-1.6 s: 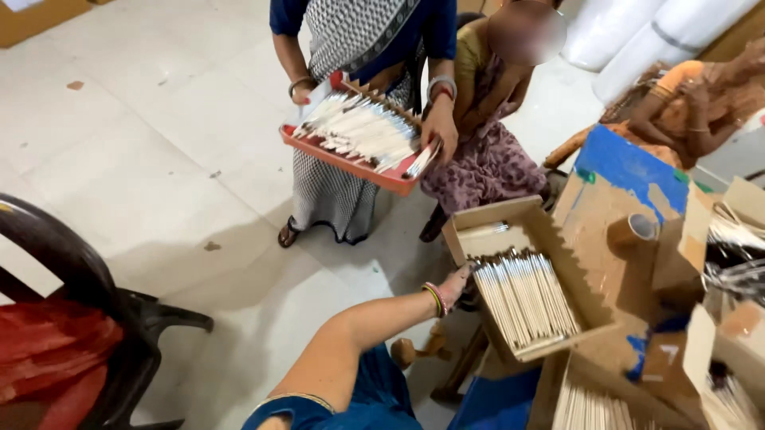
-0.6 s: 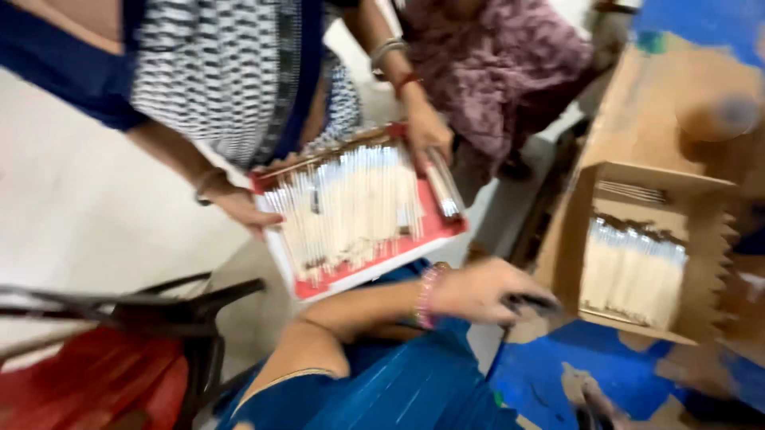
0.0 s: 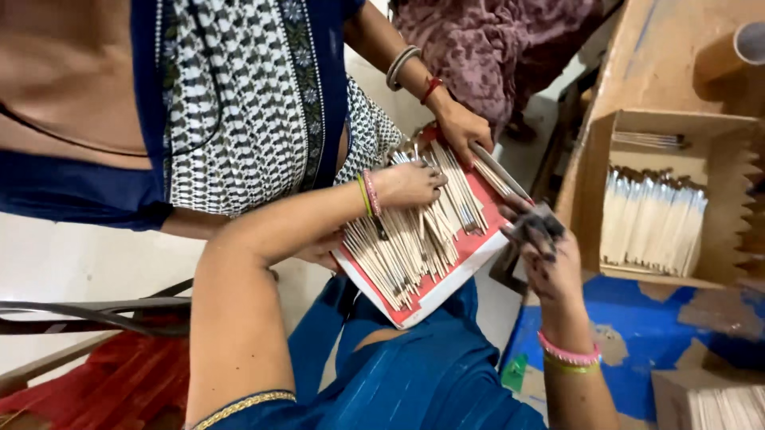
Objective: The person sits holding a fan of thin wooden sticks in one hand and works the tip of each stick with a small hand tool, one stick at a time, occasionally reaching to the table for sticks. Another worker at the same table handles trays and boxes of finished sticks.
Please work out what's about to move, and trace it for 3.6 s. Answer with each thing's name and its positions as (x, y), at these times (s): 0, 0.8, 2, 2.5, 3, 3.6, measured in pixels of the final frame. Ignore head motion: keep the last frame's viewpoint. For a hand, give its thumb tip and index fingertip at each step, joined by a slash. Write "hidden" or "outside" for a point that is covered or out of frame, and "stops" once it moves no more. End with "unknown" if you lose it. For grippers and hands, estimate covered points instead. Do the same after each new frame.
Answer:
plain cardboard box of brushes: (711, 404) (649, 339) (663, 379) stops
red tray of brushes: (424, 227) (424, 227) (479, 354) (586, 422) stops
bunch of thin wooden brush sticks: (416, 197) (426, 337) (393, 370) (341, 386) (334, 398) (342, 399)
small dark scraper blade: (538, 222) (536, 289) (542, 325) (423, 348) (374, 384) (400, 349)
single wooden brush stick: hidden hidden hidden (355, 354) (352, 362) (379, 368)
left hand: (423, 200)/(425, 194) (440, 358)/(447, 342) (410, 386)/(414, 375) (358, 397)/(361, 391) (355, 408)/(356, 404) (363, 413)/(363, 408)
right hand: (533, 222)/(522, 204) (530, 307)/(534, 298) (534, 326)/(537, 315) (427, 345)/(424, 334) (405, 378)/(401, 363) (406, 359)/(401, 345)

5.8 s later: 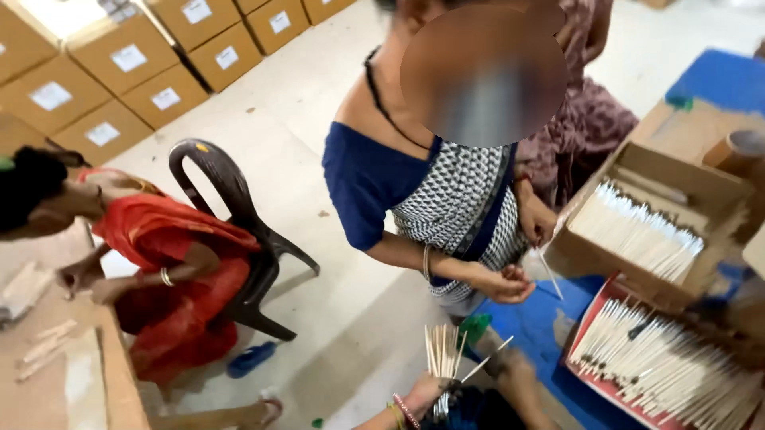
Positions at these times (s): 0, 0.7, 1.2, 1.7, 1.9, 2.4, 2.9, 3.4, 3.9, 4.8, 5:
bunch of thin wooden brush sticks: (443, 364) (431, 368) (421, 370) (419, 373) (429, 342) (436, 351) (430, 342) (429, 346) (448, 344) (438, 365) (444, 343)
small dark scraper blade: (480, 358) (486, 355) (459, 383) (484, 374) (491, 360) (511, 351) (485, 356) (490, 359) (497, 365) (568, 336) (549, 330)
single wooden brush stick: (486, 360) (480, 369) (476, 376) (486, 349) (490, 338) (497, 351) (497, 342) (493, 349) (509, 369) (572, 317) (565, 293)
single wooden brush stick: hidden hidden hidden hidden hidden hidden hidden hidden hidden (460, 361) (476, 346)
right hand: (494, 377)/(490, 370) (472, 372)/(469, 360) (472, 401)/(467, 385) (483, 393)/(481, 385) (501, 380)/(498, 369) (500, 368)/(497, 361) (488, 374)/(488, 363) (495, 368)/(492, 353) (507, 389)/(501, 380) (570, 336)/(573, 336) (539, 346)/(540, 331)

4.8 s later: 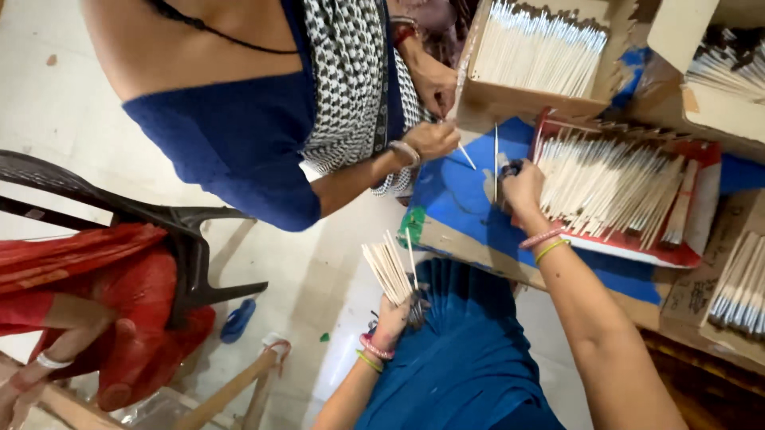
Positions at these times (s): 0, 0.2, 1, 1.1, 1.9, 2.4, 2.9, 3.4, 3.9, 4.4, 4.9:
bunch of thin wooden brush sticks: (393, 277) (389, 253) (388, 257) (386, 261) (380, 260) (381, 256) (394, 251) (400, 256) (399, 257) (378, 248) (382, 247)
small dark scraper blade: (504, 170) (478, 183) (450, 230) (457, 229) (415, 251) (418, 258) (415, 268) (428, 241) (432, 240) (418, 240) (423, 245)
single wooden brush stick: (496, 155) (463, 151) stops
single wooden brush stick: (411, 260) (420, 238) stops
left hand: (413, 291)/(416, 280) (416, 274)/(418, 271) (403, 279)/(407, 274) (402, 282)/(407, 274) (398, 280)/(402, 281) (401, 275)/(404, 276) (400, 279)/(399, 273) (397, 275)/(397, 269) (401, 278)/(398, 274) stops
right hand: (507, 169)/(509, 166) (475, 205)/(470, 189) (452, 240)/(452, 230) (456, 235)/(456, 226) (429, 262)/(419, 253) (437, 267)/(430, 261) (432, 264)/(425, 262) (426, 261)/(422, 253) (434, 253)/(430, 245) (435, 261)/(423, 248) (437, 263)/(425, 249)

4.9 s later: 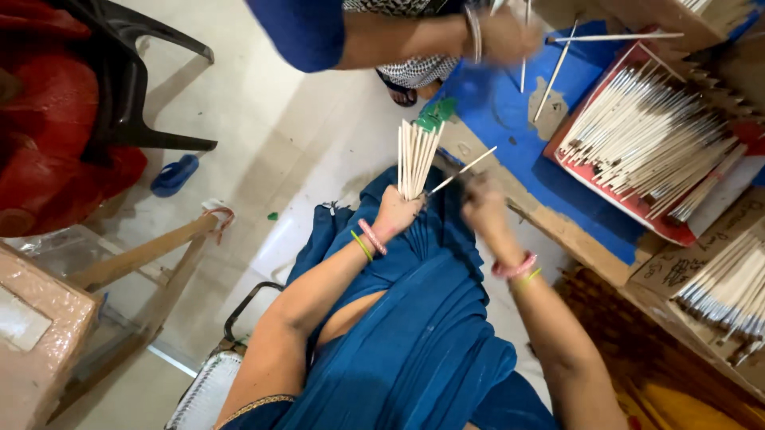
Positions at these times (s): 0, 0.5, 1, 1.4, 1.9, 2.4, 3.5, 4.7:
bunch of thin wooden brush sticks: (415, 167) (430, 174) (405, 169) (412, 172) (412, 163) (400, 166) (408, 169) (402, 172)
small dark scraper blade: (460, 173) (461, 182) (441, 186) (485, 176) (482, 165) (462, 178) (474, 175) (444, 190)
right hand: (469, 195)/(461, 178) (470, 189)/(464, 176) (458, 193)/(455, 188) (483, 190)/(481, 178) (477, 190)/(476, 182) (456, 197)/(456, 183) (461, 198)/(459, 187) (461, 201)/(461, 191)

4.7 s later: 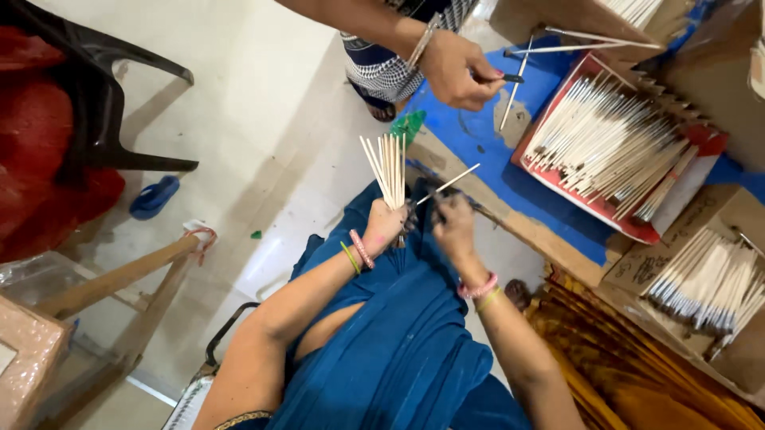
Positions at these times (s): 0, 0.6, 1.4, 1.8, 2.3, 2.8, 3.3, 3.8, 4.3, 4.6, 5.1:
bunch of thin wooden brush sticks: (390, 177) (388, 176) (395, 179) (388, 172) (378, 168) (385, 177) (387, 174) (388, 175) (409, 182) (401, 179) (410, 178)
small dark scraper blade: (433, 193) (421, 199) (458, 185) (421, 195) (487, 167) (483, 181) (452, 188) (496, 204) (465, 183) (474, 179) (462, 188)
single wooden brush stick: (447, 185) (452, 181) (445, 182) (454, 173) (448, 175) (449, 188) (450, 181) (499, 172) (514, 166) stops
left hand: (408, 203)/(412, 205) (406, 204)/(410, 204) (407, 204)/(409, 199) (404, 201)/(408, 198) (402, 198)/(409, 196) (405, 204)/(410, 195) (407, 198)/(410, 193) (406, 200)/(410, 189) (415, 212)/(420, 206) (410, 210)/(412, 211) (412, 210)/(410, 203)
right hand: (450, 204)/(449, 193) (443, 206)/(440, 199) (445, 197)/(444, 182) (438, 202)/(439, 197) (482, 181)/(485, 174) (482, 186)/(480, 179) (454, 197)/(453, 183) (503, 201)/(502, 192) (465, 185)/(461, 180) (473, 180)/(474, 172) (457, 207)/(453, 196)

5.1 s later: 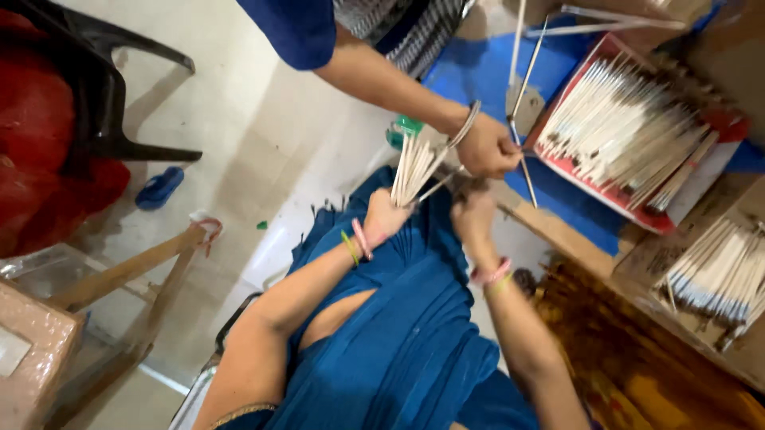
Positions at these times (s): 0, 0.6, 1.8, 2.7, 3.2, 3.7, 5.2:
bunch of thin wooden brush sticks: (411, 174) (424, 191) (412, 180) (395, 172) (390, 174) (406, 176) (405, 171)
small dark scraper blade: (464, 185) (448, 195) (450, 183) (449, 183) (418, 205) (465, 181) (481, 169)
single wooden brush stick: (440, 183) (453, 178) (446, 174) (446, 177) (449, 180) (447, 181) (532, 171)
right hand: (459, 204)/(455, 193) (452, 208)/(445, 197) (455, 200)/(450, 191) (444, 192)/(448, 194) (437, 210)/(434, 202) (461, 197)/(459, 191) (479, 176)/(483, 168)

